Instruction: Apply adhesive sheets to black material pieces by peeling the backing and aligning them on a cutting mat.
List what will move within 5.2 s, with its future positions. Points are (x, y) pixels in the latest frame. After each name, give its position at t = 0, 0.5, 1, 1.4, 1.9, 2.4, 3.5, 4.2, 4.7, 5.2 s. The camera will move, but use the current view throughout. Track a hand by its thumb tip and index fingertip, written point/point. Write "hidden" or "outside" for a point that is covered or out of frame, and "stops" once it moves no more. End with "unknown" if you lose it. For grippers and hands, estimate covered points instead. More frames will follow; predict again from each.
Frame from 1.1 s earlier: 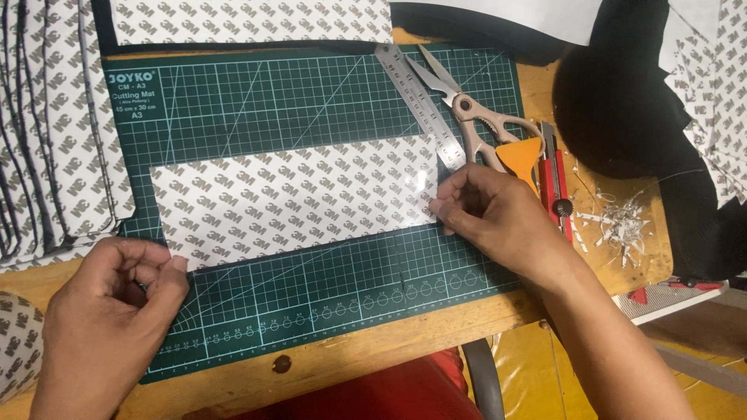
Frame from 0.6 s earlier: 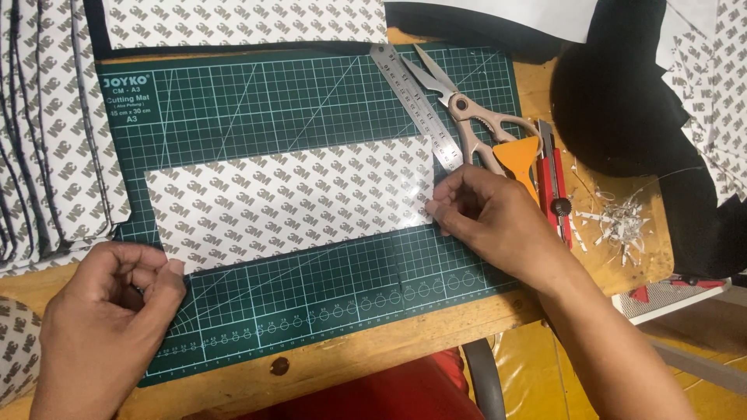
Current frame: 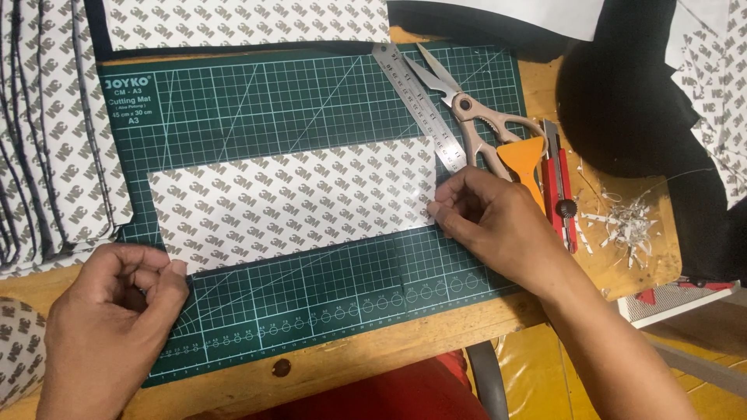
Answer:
left hand: (180, 270)/(168, 272) (182, 271)/(173, 273) (180, 270)/(170, 273) (181, 269)/(172, 270) (187, 270)/(178, 273) (184, 273)/(177, 282) (180, 271)/(175, 284) (182, 273)/(174, 279) (185, 281)/(181, 285) (186, 283)/(181, 290)

